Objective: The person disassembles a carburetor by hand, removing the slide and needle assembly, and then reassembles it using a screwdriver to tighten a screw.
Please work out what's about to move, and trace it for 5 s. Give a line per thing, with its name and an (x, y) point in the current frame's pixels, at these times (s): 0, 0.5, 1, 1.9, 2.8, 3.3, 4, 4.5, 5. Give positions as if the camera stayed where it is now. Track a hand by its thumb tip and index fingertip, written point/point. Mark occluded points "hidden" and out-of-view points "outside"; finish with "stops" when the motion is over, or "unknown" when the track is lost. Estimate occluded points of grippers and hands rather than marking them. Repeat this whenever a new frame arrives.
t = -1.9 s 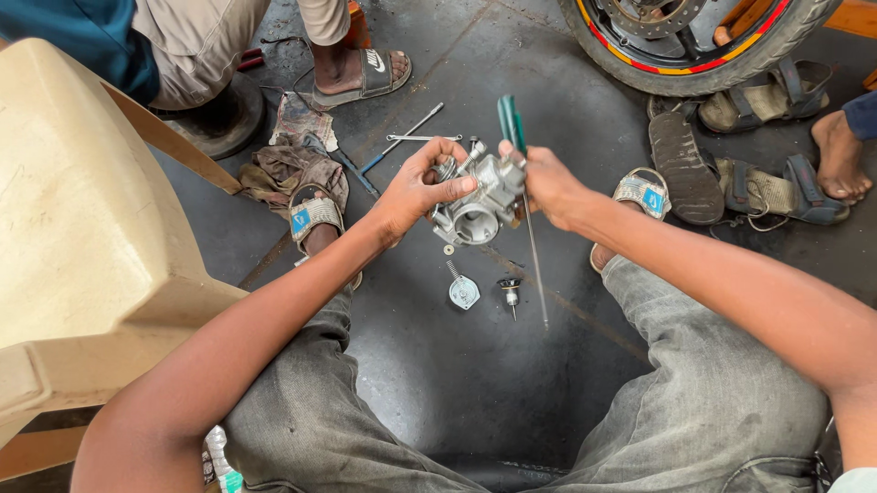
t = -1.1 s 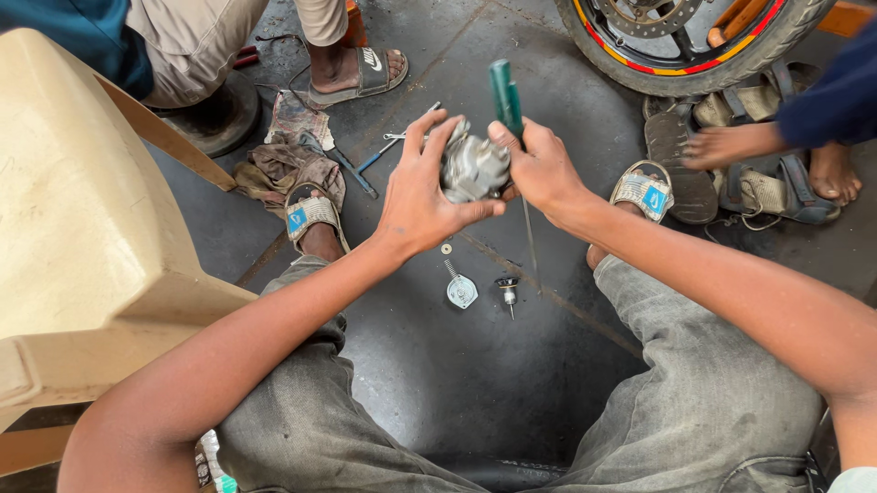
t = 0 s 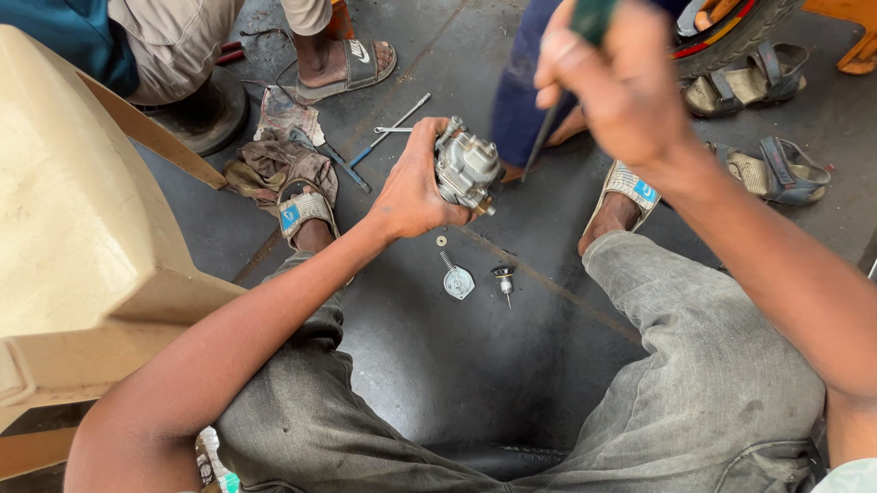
silver metal carburetor: (466, 167) (494, 203) (497, 206) (496, 201) (494, 207) (491, 200) (469, 182) (460, 178) (459, 175)
long green-handled screwdriver: (562, 93) (664, 110) (642, 104) (644, 81) (633, 71) (637, 79) (619, 46) (594, 40) (586, 43)
left hand: (473, 215)/(452, 125) (485, 248)/(494, 162) (491, 256)/(498, 159) (492, 248)/(494, 150) (489, 252)/(494, 158) (487, 247)/(487, 153) (471, 228)/(451, 146) (466, 222)/(441, 139) (465, 219)/(438, 136)
right hand: (549, 52)/(547, 76) (822, 8)/(763, 83) (806, 10)/(791, 95) outside/(775, 73) outside/(756, 38) outside/(747, 32) outside (671, 16)/outside (665, 3)/outside

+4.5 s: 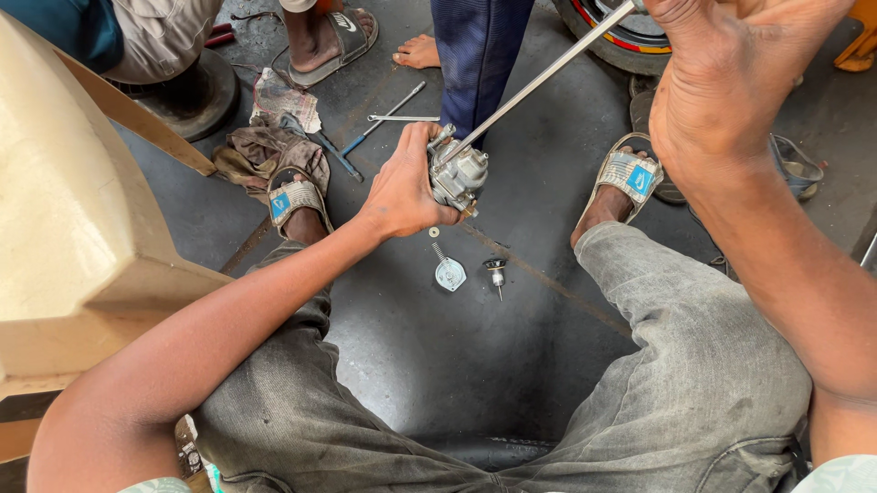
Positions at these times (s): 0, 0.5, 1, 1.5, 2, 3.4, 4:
silver metal carburetor: (458, 173) (457, 169) (458, 169) (479, 175) (522, 215) (457, 226) (480, 252)
long green-handled screwdriver: (596, 33) (588, 36) (589, 33) hidden hidden (506, 205) (663, 133)
left hand: (463, 217)/(439, 133) (463, 214)/(437, 129) (463, 215)/(441, 129) (480, 222)/(463, 133) (559, 263)/(492, 186) (418, 252)/(433, 219) (446, 248)/(464, 220)
right hand: (675, 8)/outside outside outside unknown

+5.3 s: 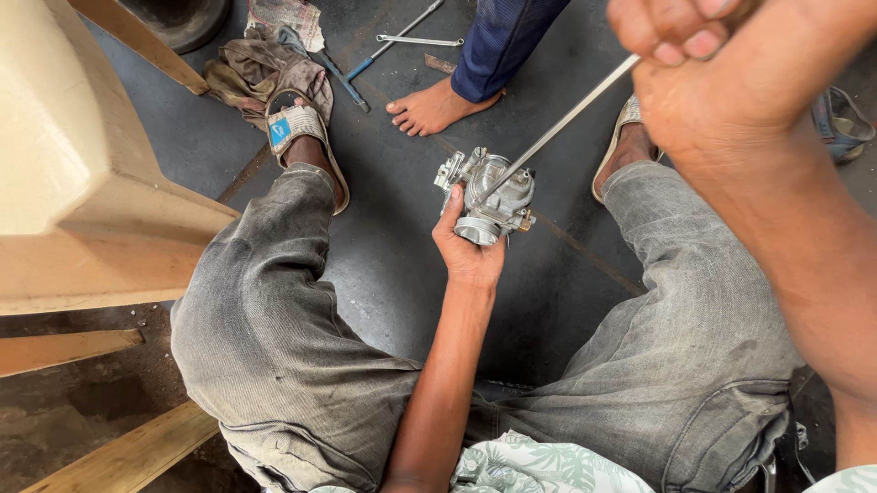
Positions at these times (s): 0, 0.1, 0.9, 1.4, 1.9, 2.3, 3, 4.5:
long green-handled screwdriver: (610, 79) (617, 74) (612, 76) (606, 78) (612, 67) (646, 56) (674, 56) (682, 54)
right hand: outside/(727, 46) outside/(754, 52) outside/(735, 42) outside/(741, 36) outside/(740, 39) outside/(809, 38) outside/(814, 33) outside/(797, 18)

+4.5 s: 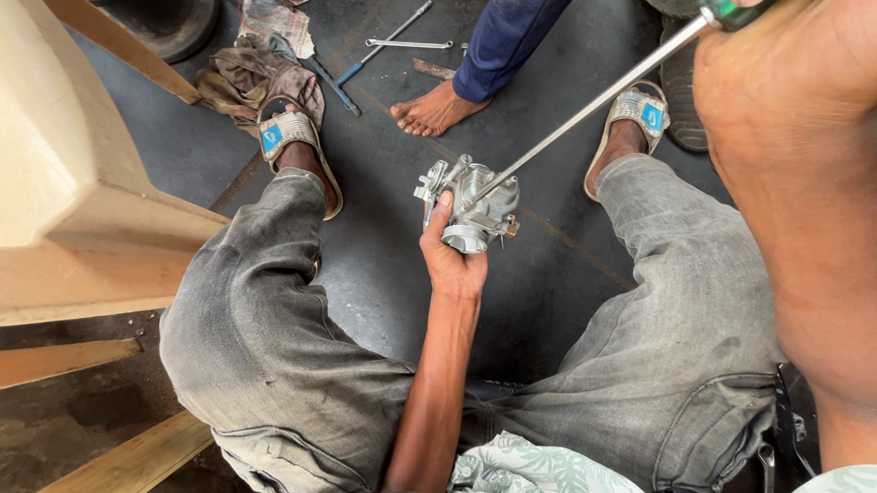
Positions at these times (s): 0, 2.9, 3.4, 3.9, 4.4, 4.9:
silver metal carburetor: (473, 203) (462, 196) (468, 189) (461, 177) (469, 183) (480, 189)
long green-handled screwdriver: (651, 62) (509, 44) (588, 38) (679, 31) (607, 75) (573, 90)
left hand: (444, 194)/(449, 178) (426, 189)/(449, 172) (411, 187)/(449, 165) (405, 204)/(435, 153) (425, 220)/(453, 169) (424, 208)/(486, 161)
right hand: outside/(760, 26) (567, 16)/(560, 32) unknown

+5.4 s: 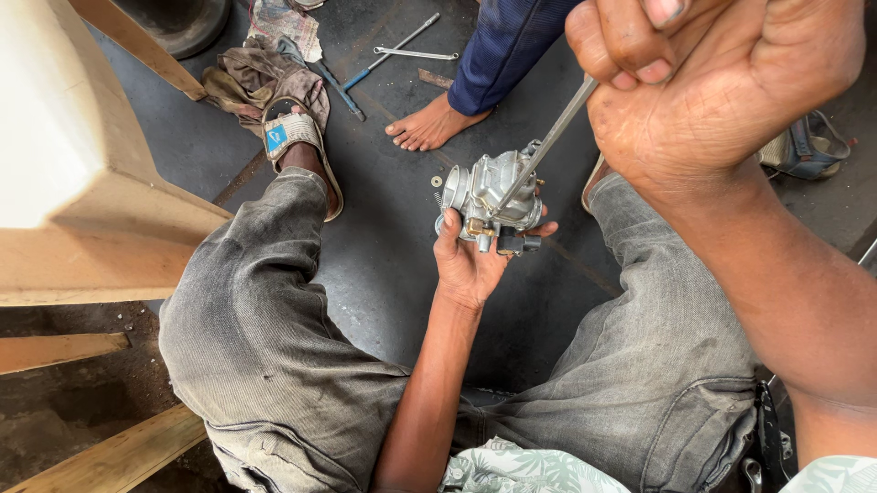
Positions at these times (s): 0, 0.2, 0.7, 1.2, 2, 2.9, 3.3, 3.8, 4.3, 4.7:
silver metal carburetor: (495, 197) (496, 199) (496, 199) (495, 199) (492, 196) (469, 205) (472, 204) (474, 220) (477, 223) (466, 217)
long green-handled screwdriver: (584, 93) (584, 91) (583, 90) (582, 95) (662, 58) (646, 79) (574, 86) (525, 134) (533, 143) (588, 121)
left hand: (442, 212)/(511, 174) (445, 213)/(514, 175) (445, 213)/(510, 175) (445, 213)/(513, 176) (440, 216)/(502, 176) (399, 204)/(455, 160) (416, 202)/(446, 167) (418, 206)/(459, 183) (443, 213)/(483, 184) (425, 211)/(452, 183)
right hand: outside/(678, 51) outside/(676, 47) outside/(676, 42) outside/(670, 49) outside outside outside outside/(564, 6) outside/(606, 23) outside/(737, 0)

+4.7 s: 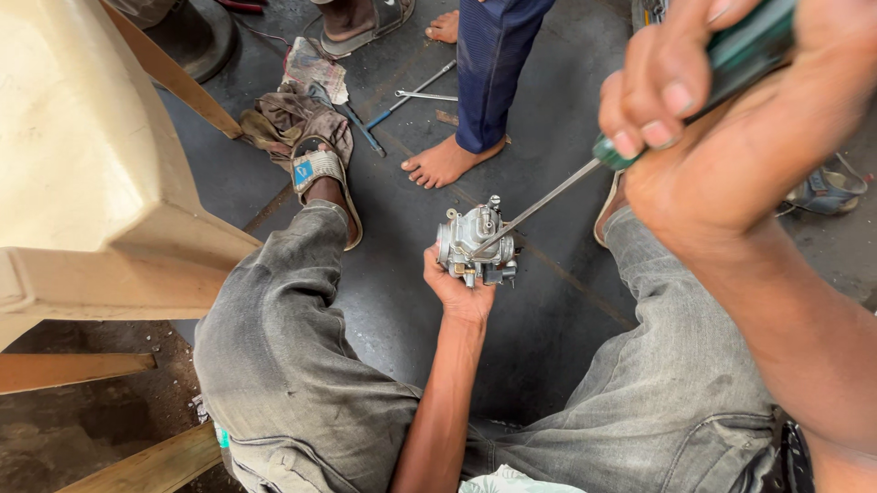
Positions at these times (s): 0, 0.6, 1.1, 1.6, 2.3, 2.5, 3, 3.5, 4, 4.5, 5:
silver metal carburetor: (477, 245) (477, 243) (472, 239) (480, 239) (484, 238) (489, 240) (489, 233) (493, 233) (492, 231) (515, 218) (496, 211)
long green-handled screwdriver: (586, 168) (623, 149) (631, 141) (656, 141) (677, 144) (664, 154) (588, 107) (601, 93) (591, 91) (599, 97) (565, 60)
left hand: (437, 240)/(464, 213) (437, 240)/(457, 213) (431, 237)/(450, 211) (443, 237)/(456, 214) (445, 235)/(461, 210) (450, 233)/(469, 207) (453, 219)/(486, 201) (454, 218)/(483, 200) (452, 217)/(481, 198) (481, 241)/(491, 176) (427, 215)/(503, 193)
right hand: (839, 7)/(714, 69) outside/(756, 46) (858, 4)/(764, 48) (830, 24)/(756, 56) (813, 72)/(753, 88) (781, 79)/(732, 91) (675, 76)/(653, 81) (633, 74)/(623, 73) (591, 108)/(595, 93) (580, 102)/(592, 84) (526, 107)/(545, 80)

